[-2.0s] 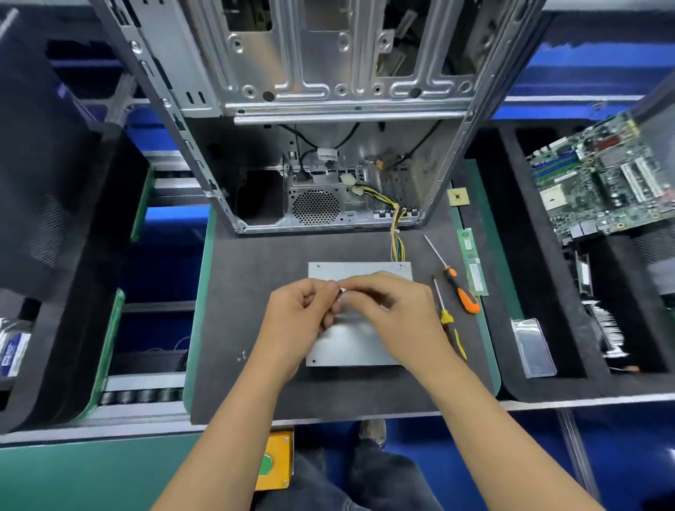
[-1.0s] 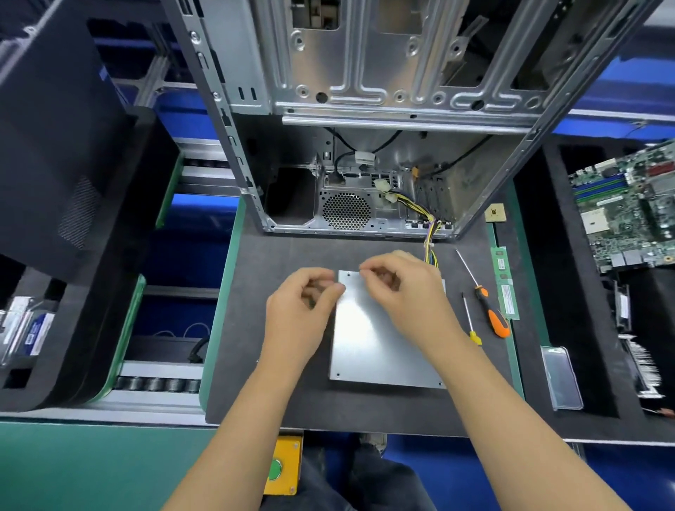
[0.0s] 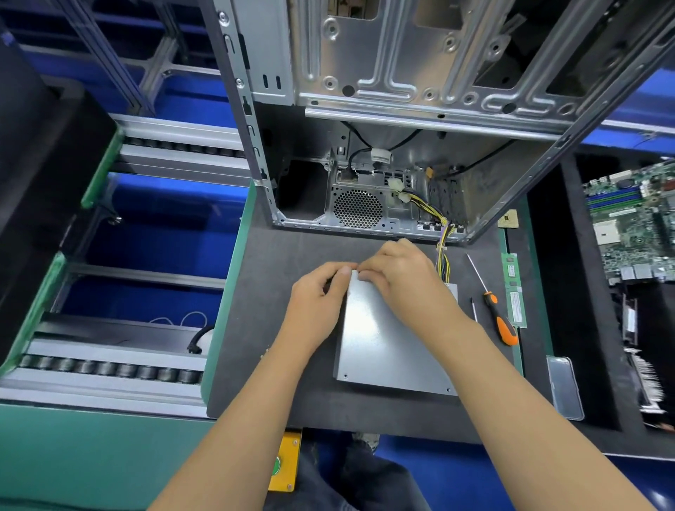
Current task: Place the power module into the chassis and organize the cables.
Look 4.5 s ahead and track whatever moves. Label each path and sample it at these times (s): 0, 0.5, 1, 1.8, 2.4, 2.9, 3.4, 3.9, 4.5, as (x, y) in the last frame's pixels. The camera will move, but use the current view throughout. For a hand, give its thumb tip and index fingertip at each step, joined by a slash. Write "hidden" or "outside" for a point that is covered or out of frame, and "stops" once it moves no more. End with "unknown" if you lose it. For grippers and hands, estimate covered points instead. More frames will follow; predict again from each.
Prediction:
yellow and black screwdriver: (474, 311) (481, 333) (486, 351) (437, 261) (427, 258) (402, 252) (378, 253) stops
left hand: (344, 269)/(360, 267) (350, 265)/(360, 268) (357, 273)/(363, 266) (353, 277)/(364, 268) (351, 277)/(361, 271) (352, 277)/(362, 270) (353, 278)/(361, 264) (358, 283)/(363, 265) (358, 283)/(366, 267)
right hand: (362, 271)/(359, 268) (407, 256)/(399, 247) (479, 368)/(493, 369) (453, 239)/(452, 256) (444, 234)/(442, 251) (399, 242)/(410, 236) (375, 236)/(379, 232) (375, 227)/(391, 222) (367, 215)/(397, 219)

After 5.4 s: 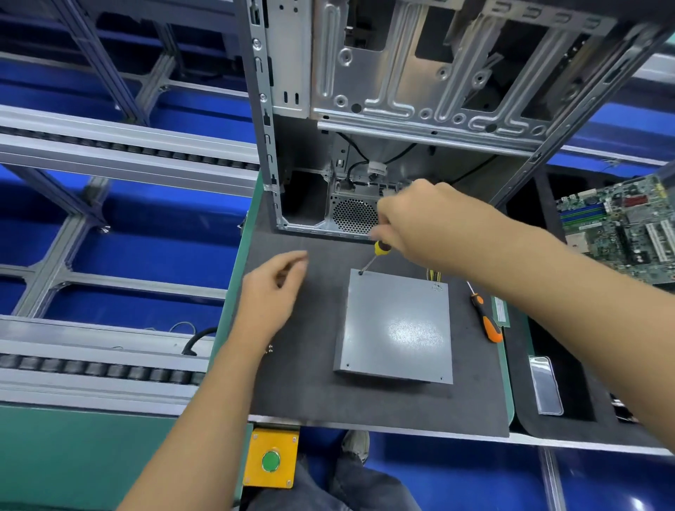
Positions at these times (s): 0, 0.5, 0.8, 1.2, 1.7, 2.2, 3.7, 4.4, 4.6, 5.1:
yellow and black screwdriver: (382, 249) (385, 240) (385, 250) (381, 251) (393, 262) (441, 275) (431, 270) (442, 271) (463, 259) (489, 309)
small screw: hidden hidden hidden hidden hidden (414, 292) hidden hidden hidden (441, 288)
left hand: (302, 265)/(307, 253) (273, 350)/(273, 338) (267, 362)/(265, 354) (267, 346)/(267, 347) (301, 288)/(307, 290) (411, 290)/(419, 293) (408, 297)/(411, 293) (403, 294)/(407, 294) (397, 288)/(402, 294) (341, 308)/(345, 303)
right hand: (383, 223)/(392, 227) (380, 243)/(383, 228) (386, 248)/(384, 237) (379, 246)/(381, 238) (379, 249)/(423, 248) (411, 308)/(431, 301) (439, 282)/(458, 280) (441, 289)/(467, 287) (450, 284)/(480, 289) (509, 275)/(502, 298)

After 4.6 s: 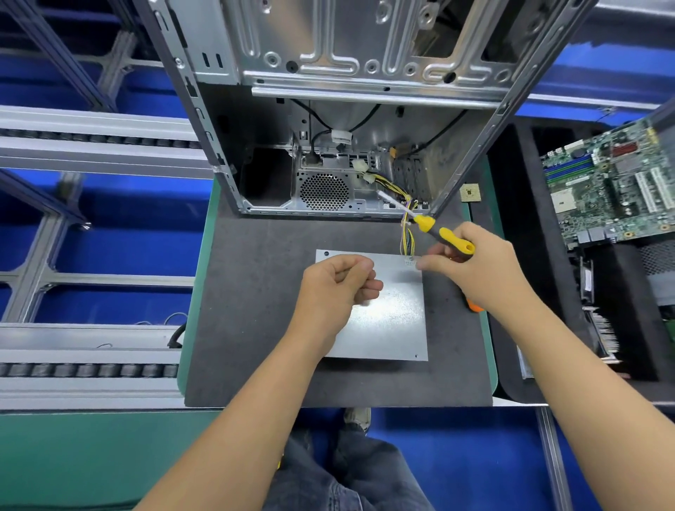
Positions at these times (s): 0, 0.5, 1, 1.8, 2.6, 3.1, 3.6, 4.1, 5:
yellow and black screwdriver: (432, 228) (454, 280) (340, 309) (326, 345) (320, 342) (322, 346) (424, 311) (453, 329) (422, 361)
small screw: hidden hidden (317, 323) hidden hidden hidden hidden hidden (317, 354)
small screw: hidden hidden hidden hidden hidden hidden hidden (412, 320) (410, 345)
left hand: (364, 265)/(370, 271) (305, 291)/(309, 285) (315, 327)/(312, 319) (283, 334)/(280, 324) (287, 337)/(284, 327) (283, 335)/(285, 325) (327, 318)/(332, 324) (405, 314)/(416, 331) (390, 355)/(395, 352)
right hand: (420, 256)/(451, 259) (475, 243)/(467, 267) (312, 328)/(324, 322) (316, 352)/(321, 345) (308, 350)/(325, 341) (310, 361)/(325, 342) (377, 321)/(383, 306) (415, 324)/(416, 322) (444, 371)/(434, 363)

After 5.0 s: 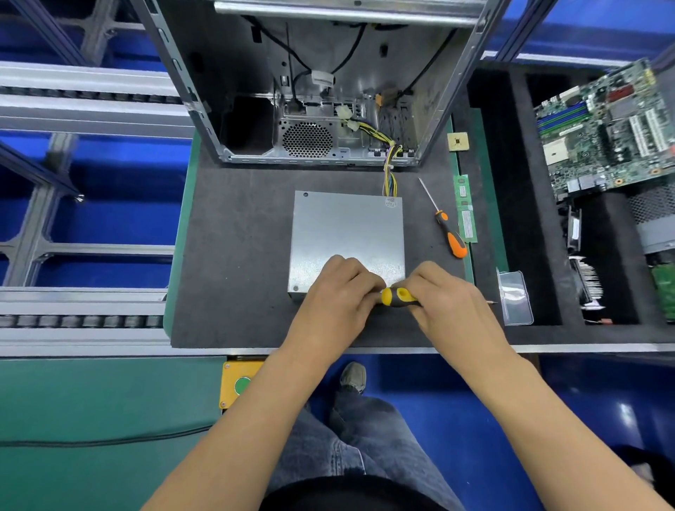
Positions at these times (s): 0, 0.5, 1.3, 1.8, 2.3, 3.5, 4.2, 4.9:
yellow and black screwdriver: (401, 297) (401, 308) (404, 324) (515, 294) (477, 262) (449, 257) (451, 264) (440, 270)
small screw: (387, 278) (388, 292) (387, 292) (393, 292) stops
left hand: (368, 291)/(374, 288) (373, 295)/(375, 292) (375, 291)/(377, 288) (388, 289)/(387, 285) (384, 291)/(387, 289) (387, 291)/(387, 289) stops
right hand: (422, 306)/(411, 298) (419, 291)/(405, 286) (423, 296)/(402, 280) (488, 263)/(471, 260) (469, 233)/(449, 265) (407, 272)/(452, 241) (429, 270)/(453, 257) (440, 263)/(431, 260)

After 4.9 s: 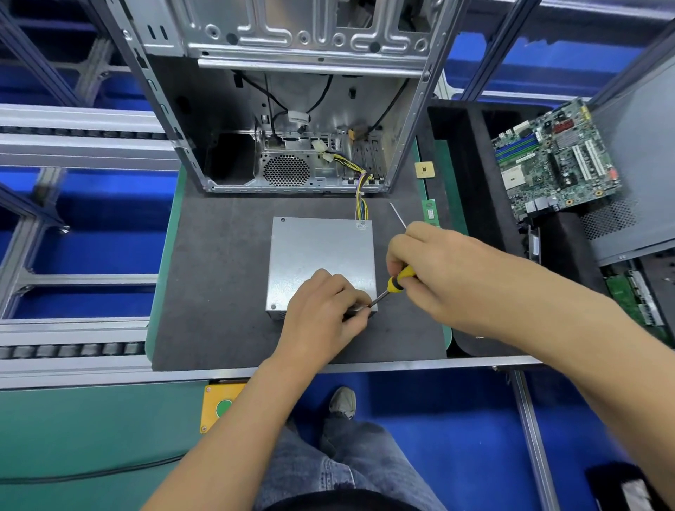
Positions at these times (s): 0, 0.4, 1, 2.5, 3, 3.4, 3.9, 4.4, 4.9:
yellow and black screwdriver: (399, 282) (385, 286) (384, 286) (378, 280) (386, 275) (387, 273) (388, 258) (397, 259) (394, 262)
left hand: (361, 310)/(361, 306) (362, 312)/(361, 306) (363, 312)/(360, 307) (391, 290)/(388, 270) (390, 292)/(384, 266) (402, 294)/(388, 265) (388, 277)/(385, 261) (386, 280)/(405, 269) (391, 287)/(402, 276)
right hand: (399, 276)/(391, 274) (394, 280)/(387, 273) (376, 285)/(379, 272) (369, 255)/(390, 243) (371, 243)/(410, 239) (393, 236)/(410, 230) (384, 267)/(371, 240) (394, 263)/(372, 238) (380, 253)/(395, 247)

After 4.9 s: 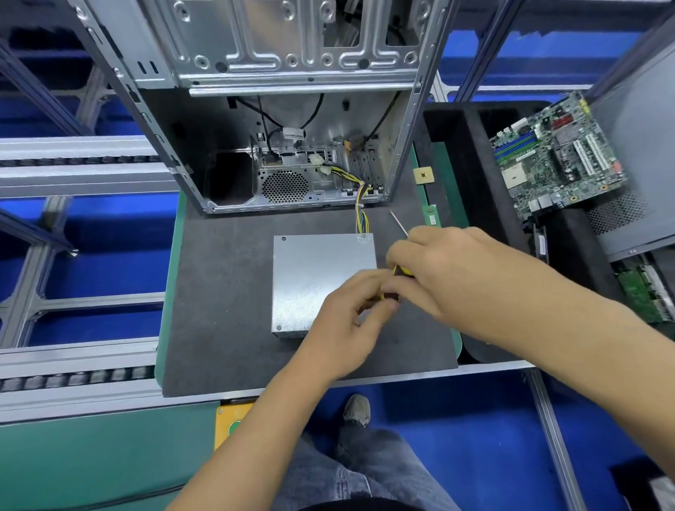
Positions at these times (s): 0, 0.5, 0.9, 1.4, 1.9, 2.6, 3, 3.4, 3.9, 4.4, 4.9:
yellow and black screwdriver: (397, 280) (390, 275) (415, 214) (414, 194) (413, 194) (377, 200) (375, 191) (371, 191) (377, 179) (384, 187) (373, 182)
left hand: (395, 304)/(405, 292) (388, 294)/(400, 285) (354, 249)/(360, 228) (361, 235)/(361, 234) (361, 237)/(360, 234) (367, 235)/(363, 222) (385, 207)/(384, 206) (395, 198)/(388, 186) (393, 198)/(385, 195) (368, 196)/(387, 168) (390, 202)/(388, 183)
right hand: (382, 273)/(397, 264) (390, 274)/(369, 259) (408, 197)/(423, 205) (421, 171)/(428, 183) (417, 172)/(426, 185) (363, 172)/(378, 169) (367, 168)/(376, 167) (373, 159)/(383, 154) (378, 180)/(384, 167) (389, 160)/(393, 158) (373, 163)/(385, 152)

